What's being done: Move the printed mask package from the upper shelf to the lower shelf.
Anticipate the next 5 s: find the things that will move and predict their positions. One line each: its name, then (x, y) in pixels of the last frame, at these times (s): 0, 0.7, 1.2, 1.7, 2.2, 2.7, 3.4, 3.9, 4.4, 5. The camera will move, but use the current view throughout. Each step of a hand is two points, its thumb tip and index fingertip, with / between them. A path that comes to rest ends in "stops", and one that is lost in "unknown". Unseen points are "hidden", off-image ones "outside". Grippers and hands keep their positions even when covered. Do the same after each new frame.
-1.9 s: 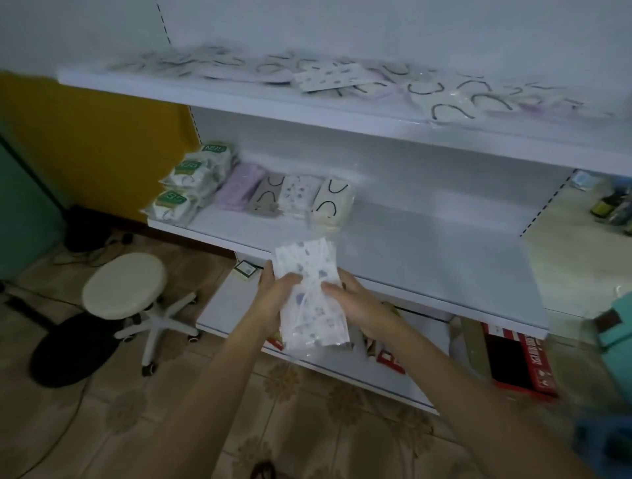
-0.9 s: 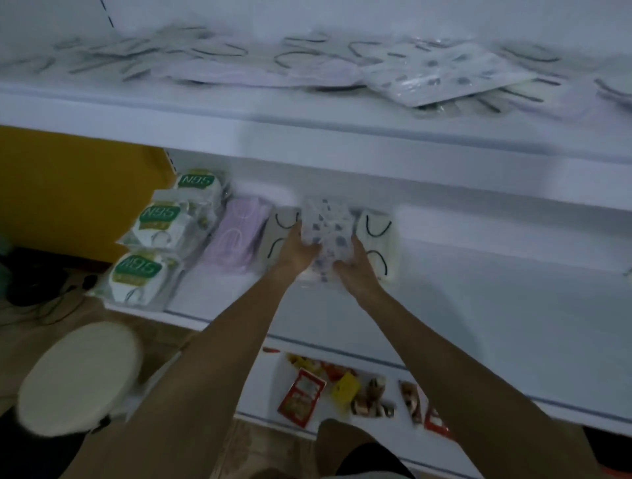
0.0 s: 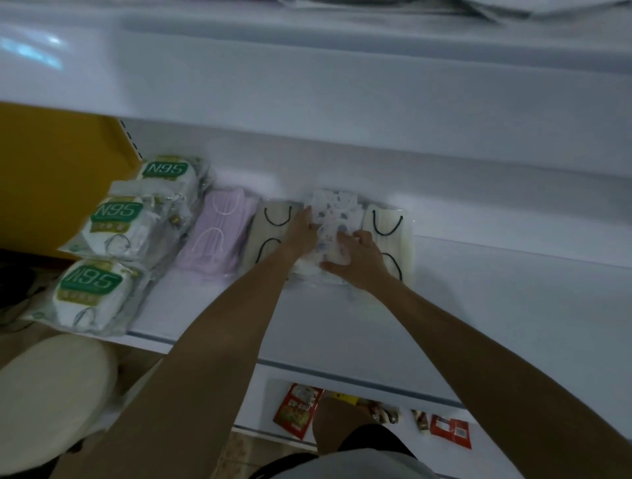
left hand: (315, 226)/(310, 212) (300, 244)/(284, 220) (237, 396)/(260, 284) outside outside outside outside outside outside outside
right hand: (320, 262)/(339, 228) (336, 312)/(350, 261) outside/(286, 383) unknown

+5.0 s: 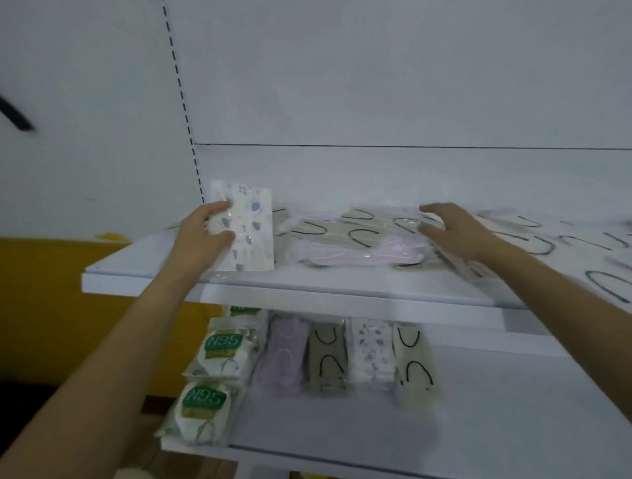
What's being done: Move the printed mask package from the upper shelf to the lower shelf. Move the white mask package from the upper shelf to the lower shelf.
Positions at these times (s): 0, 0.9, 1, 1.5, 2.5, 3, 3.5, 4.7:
printed mask package: (243, 226) (340, 405) (360, 385) (371, 344) (362, 364) stops
bunch of off-white mask packages: hidden hidden hidden hidden (210, 218) (210, 218) (210, 212) (199, 173)
off-white mask package: hidden (269, 216) (269, 216) (269, 216) (269, 216) (269, 216) (274, 212) (246, 176)
left hand: (232, 231)/(229, 202) (318, 432)/(316, 404) (332, 411)/(332, 386) (364, 355)/(355, 341) (312, 289)/(322, 271) (218, 236)/(199, 218) (191, 216)/(187, 207) (192, 159)/(198, 150)
right hand: (420, 222)/(419, 205) (361, 431)/(357, 405) (375, 415)/(373, 389) (382, 360)/(388, 342) (344, 243)/(328, 224) (261, 212)/(278, 206) (284, 196)/(277, 187) (254, 181)/(257, 164)

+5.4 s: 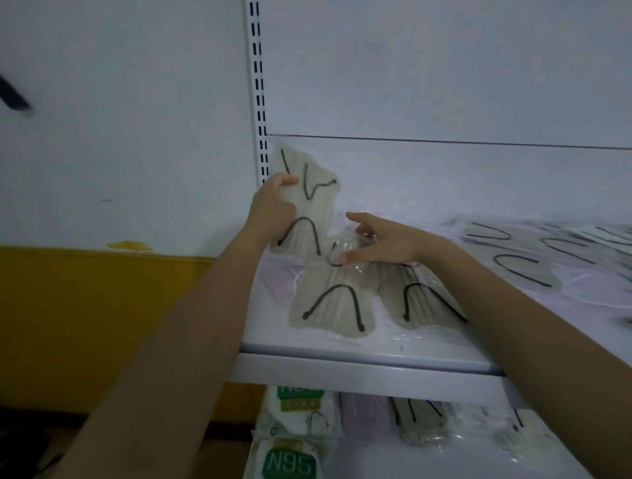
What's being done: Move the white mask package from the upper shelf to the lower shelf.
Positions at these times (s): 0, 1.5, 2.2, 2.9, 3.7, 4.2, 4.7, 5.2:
bunch of off-white mask packages: (304, 202) (306, 190) (321, 201) (307, 207) (315, 189) (482, 201) (451, 216) (523, 199)
off-white mask package: (338, 286) (368, 192) (327, 199) hidden hidden hidden hidden hidden
off-white mask package: (420, 294) (420, 294) (418, 291) (482, 224) (521, 223) outside (540, 245) (558, 191)
left hand: (286, 204)/(294, 178) (305, 166)/(304, 157) (311, 193)/(301, 166) (290, 204)/(262, 159) (302, 188)/(283, 146) (467, 192)/(455, 167) (434, 211)/(422, 184) (522, 162)/(498, 168)
right hand: (338, 260)/(346, 214) (375, 183)/(398, 141) (408, 288)/(436, 270) (481, 215)/(472, 181) (508, 211)/(498, 171) outside/(621, 181) (524, 241)/(510, 206) (558, 184)/(563, 153)

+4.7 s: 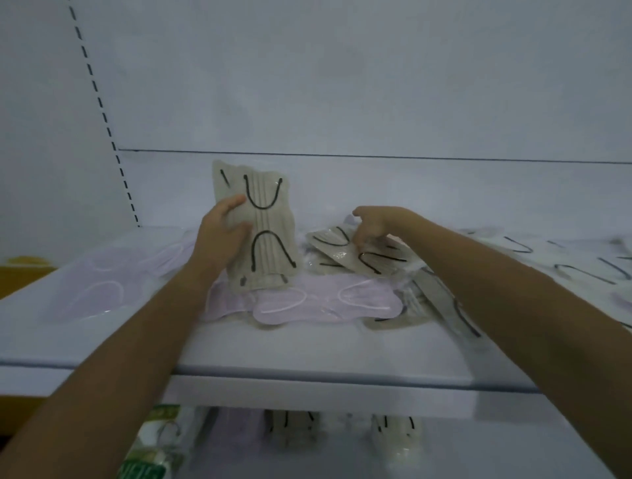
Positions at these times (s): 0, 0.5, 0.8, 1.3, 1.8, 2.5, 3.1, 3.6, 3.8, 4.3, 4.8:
bunch of off-white mask packages: (260, 225) (289, 208) (326, 199) (364, 207) (342, 214) (348, 215) (374, 226) (375, 230) (377, 235) (362, 220) (361, 221)
off-white mask package: (359, 250) (330, 200) hidden hidden hidden hidden hidden hidden hidden hidden hidden
off-white mask package: (449, 301) (449, 301) (449, 301) (503, 298) (527, 294) (379, 225) hidden hidden hidden hidden hidden
off-white mask package: (400, 313) (400, 313) (400, 313) (400, 313) (400, 313) (400, 313) (505, 352) (479, 203) (377, 232) hidden hidden
off-white mask package: hidden hidden hidden hidden hidden hidden hidden hidden (510, 247) (513, 223) (516, 203)
left hand: (246, 220)/(240, 195) (279, 174)/(283, 180) (319, 197)/(309, 177) (360, 201)/(351, 184) (341, 211)/(328, 186) (342, 210)/(322, 179) (366, 224)/(349, 182) (369, 198)/(371, 197) (379, 224)/(368, 203) (363, 215)/(351, 194) (359, 217)/(345, 175)
right hand: (354, 247)/(355, 213) (342, 193)/(365, 164) (425, 194)/(433, 174) (445, 297)/(445, 258) (465, 268)/(455, 214) (433, 293)/(419, 246) (497, 346)/(506, 275) (498, 190)/(534, 131) (396, 216)/(418, 187) (455, 249)/(448, 225) (530, 181)/(534, 152)

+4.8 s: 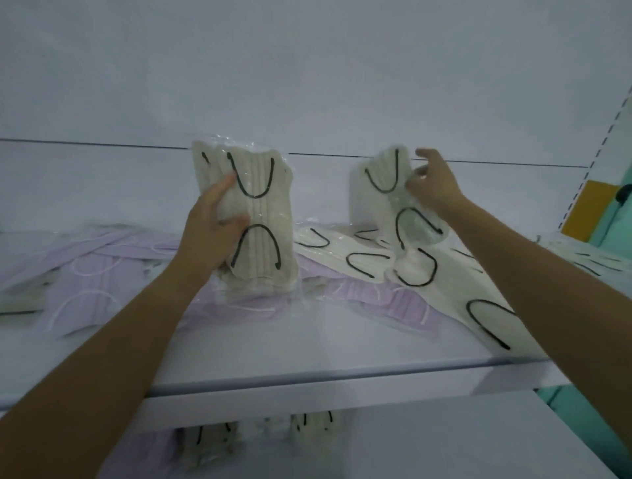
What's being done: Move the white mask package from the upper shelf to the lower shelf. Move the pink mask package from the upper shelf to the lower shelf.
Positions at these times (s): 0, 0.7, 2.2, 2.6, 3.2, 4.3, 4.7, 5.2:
bunch of off-white mask packages: (251, 217) (246, 217) (479, 213) (498, 226) (436, 266) (201, 418) (209, 401) (169, 439)
off-white mask package: (400, 198) (251, 214) hidden hidden hidden hidden hidden hidden
off-white mask package: (373, 238) (360, 237) (522, 213) hidden hidden hidden hidden hidden
left hand: (248, 214)/(232, 170) (239, 213)/(233, 184) (471, 209)/(477, 203) (497, 220)/(488, 209) (439, 277)/(405, 232) (183, 459)/(179, 425) (199, 423)/(190, 406) (138, 471)/(131, 436)
right hand: (412, 177)/(416, 150) (350, 233)/(346, 210) (630, 260)/outside (598, 242)/(599, 231) (472, 255)/(459, 205) (210, 446)/(218, 408) (206, 417)/(204, 413) outside/(197, 434)

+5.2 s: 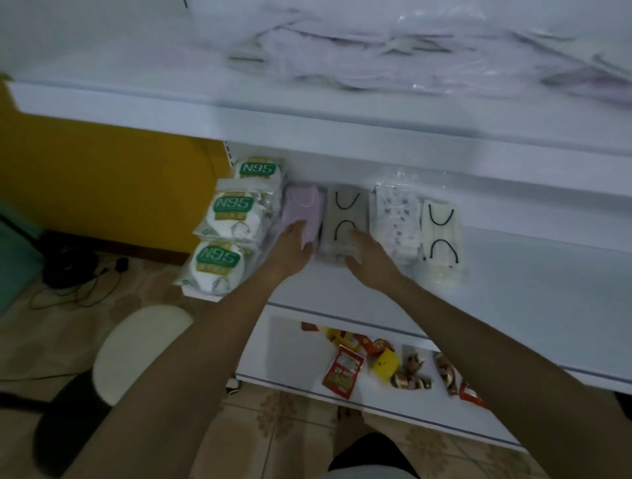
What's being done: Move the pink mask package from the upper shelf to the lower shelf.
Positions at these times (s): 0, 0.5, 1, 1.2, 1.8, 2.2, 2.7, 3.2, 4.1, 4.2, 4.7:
pink mask package: hidden (149, 26) (149, 26) (176, 52) (151, 19) outside outside outside outside outside outside
pink mask package: hidden (256, 21) (256, 21) (236, 20) outside outside hidden hidden hidden hidden hidden
pink mask package: hidden (304, 49) (304, 49) (304, 49) (304, 49) (304, 49) (304, 49) (305, 43) (269, 23) (264, 24) outside
left hand: (309, 240)/(301, 218) (240, 173)/(269, 145) (219, 23)/(216, 13) (177, 39)/(151, 23) outside outside outside outside outside outside outside
right hand: (346, 257)/(350, 231) (328, 143)/(310, 96) outside outside/(275, 8) outside outside (342, 39)/(355, 18) (317, 40)/(328, 12) (294, 58)/(315, 48) (290, 55)/(311, 49) outside

